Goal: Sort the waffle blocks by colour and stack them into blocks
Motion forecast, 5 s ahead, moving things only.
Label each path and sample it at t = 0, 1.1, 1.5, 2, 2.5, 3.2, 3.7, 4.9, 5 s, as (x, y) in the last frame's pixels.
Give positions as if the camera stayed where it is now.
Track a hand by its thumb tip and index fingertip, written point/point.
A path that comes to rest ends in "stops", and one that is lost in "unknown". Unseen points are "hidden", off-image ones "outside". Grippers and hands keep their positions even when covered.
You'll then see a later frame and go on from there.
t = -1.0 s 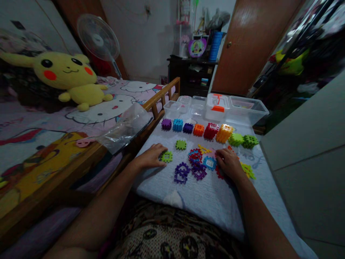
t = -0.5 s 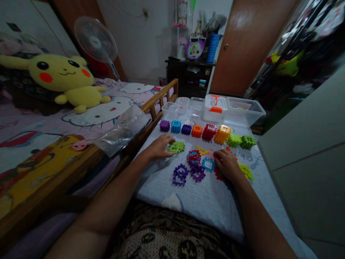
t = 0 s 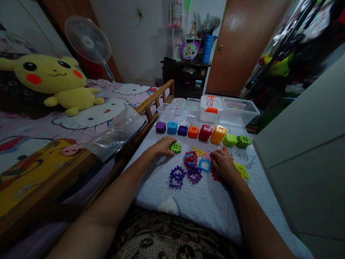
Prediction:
green square waffle block: (175, 147) (176, 147) (175, 146) (230, 137) (244, 137) stops
green square waffle block: (176, 150) (176, 150) (176, 149) (230, 140) (243, 140) (245, 141) (245, 142) hidden hidden
left hand: (172, 154)/(177, 144) (171, 141)/(170, 134) (172, 141)/(172, 136) stops
right hand: (212, 158)/(209, 158) (176, 154)/(178, 143) (177, 153)/(179, 144) (228, 145)/(226, 134) (246, 144)/(244, 135) (245, 146)/(244, 129) (248, 148)/(245, 138) (247, 147)/(243, 135) (247, 147)/(246, 134)

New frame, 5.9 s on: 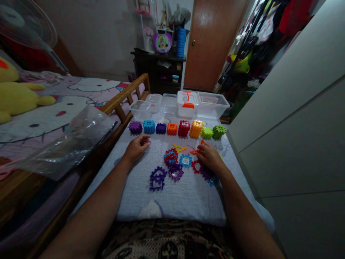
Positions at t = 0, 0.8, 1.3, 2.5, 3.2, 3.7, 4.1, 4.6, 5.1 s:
light blue window waffle block: (185, 160) (186, 155) (187, 156) (185, 157) (172, 152) stops
light blue frame waffle block: (171, 157) (171, 157) (171, 156) (171, 156) (159, 151) (161, 148) (173, 150) stops
left hand: (152, 143)/(151, 139) (164, 150)/(165, 146) (168, 160)/(171, 153) (166, 158)/(167, 157) (159, 155)/(161, 149) (164, 155)/(166, 144) (174, 158)/(178, 148) (172, 159)/(176, 149) (171, 159)/(175, 150)
right hand: (197, 153)/(196, 151) (189, 153)/(184, 149) (187, 160)/(186, 148) (184, 161)/(183, 153) (176, 155)/(175, 144) (205, 148)/(203, 145) stops

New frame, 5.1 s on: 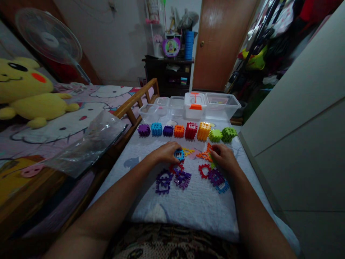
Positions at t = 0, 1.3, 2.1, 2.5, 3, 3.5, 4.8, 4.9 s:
light blue window waffle block: (180, 156) (157, 126) hidden hidden hidden hidden hidden hidden
light blue frame waffle block: (180, 154) (157, 123) stops
red frame waffle block: hidden (179, 158) (179, 158) (179, 158) (178, 159) (177, 158) (166, 154) (166, 155)
red frame waffle block: (177, 168) (177, 168) (177, 168) (177, 168) hidden hidden (165, 158) (166, 158)
left hand: (178, 162)/(182, 152) (153, 130)/(159, 122) (170, 160)/(177, 155) (175, 162)/(177, 157) (175, 164)/(176, 156) (169, 161)/(176, 154) (167, 158)/(169, 151) (168, 162)/(170, 151)
right hand: (211, 151)/(210, 150) (211, 152)/(209, 150) (212, 153)/(208, 149) (211, 153)/(207, 150) (219, 151)/(215, 149) (218, 152)/(216, 153) (209, 153)/(207, 152) (209, 153)/(207, 152)

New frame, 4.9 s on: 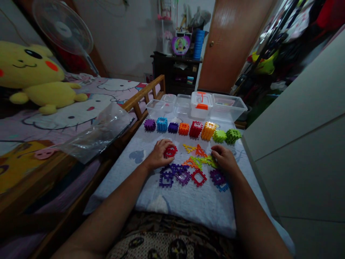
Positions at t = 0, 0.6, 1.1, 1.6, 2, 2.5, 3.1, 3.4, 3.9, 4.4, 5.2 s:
red frame waffle block: (170, 150) (171, 151) (171, 154) (171, 155) (171, 156) (168, 154) (169, 154) (168, 154) (169, 153) (169, 153) (187, 132)
red frame waffle block: (170, 153) (171, 153) (171, 157) (171, 158) (171, 158) (168, 156) (169, 156) (168, 156) (169, 156) (169, 155) (187, 134)
left hand: (172, 157)/(174, 147) (173, 153)/(174, 144) (175, 163)/(173, 150) (173, 161)/(176, 150) (173, 163)/(176, 149) (167, 160)/(173, 142) (165, 160)/(176, 143) (166, 160)/(173, 143) (167, 161)/(174, 149) (168, 160)/(173, 152) (184, 139)/(188, 131)

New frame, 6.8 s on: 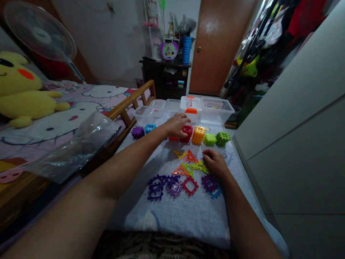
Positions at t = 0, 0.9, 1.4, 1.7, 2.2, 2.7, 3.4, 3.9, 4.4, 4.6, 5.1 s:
red frame waffle block: (190, 186) (190, 186) (188, 183) (186, 181) (180, 183) (173, 184) stops
dark purple frame waffle block: (157, 183) (157, 183) (157, 183) (157, 183) (157, 183) (147, 169) (155, 163) (159, 158) stops
dark purple frame waffle block: (155, 193) (155, 193) (155, 193) (155, 193) (155, 193) (149, 170) hidden hidden (149, 167) (151, 162) (144, 161)
purple window waffle block: (174, 187) (174, 187) (174, 187) (174, 187) (162, 182) (159, 185) stops
light blue arch waffle block: (215, 193) (215, 193) (219, 189) (209, 183) (195, 174) (190, 175) stops
left hand: (185, 136)/(190, 124) (164, 172)/(168, 163) (213, 205)/(217, 200) (217, 200)/(216, 198) (195, 185)/(195, 185) (154, 171)/(158, 160) (154, 161)/(159, 150) (158, 162)/(161, 151) (148, 176)/(152, 164) (147, 166)/(151, 162) (143, 169)/(146, 156)

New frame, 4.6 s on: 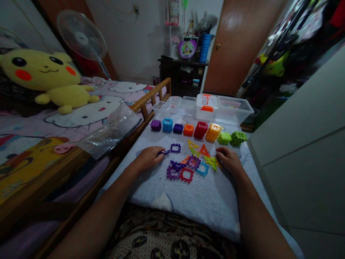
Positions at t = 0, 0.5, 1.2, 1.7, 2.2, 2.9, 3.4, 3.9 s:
dark purple frame waffle block: (175, 148) (175, 148) (175, 148) (178, 148) (179, 148) (181, 127) stops
dark purple frame waffle block: (167, 153) (160, 151) (174, 145) (177, 146) (178, 146) (181, 125) stops
left hand: (163, 156)/(167, 153) (159, 158)/(162, 146) (173, 151)/(176, 143) (175, 153)/(178, 145) (175, 151)/(178, 144) (177, 130)/(180, 124) (176, 130)/(180, 125) (179, 131)/(183, 123)

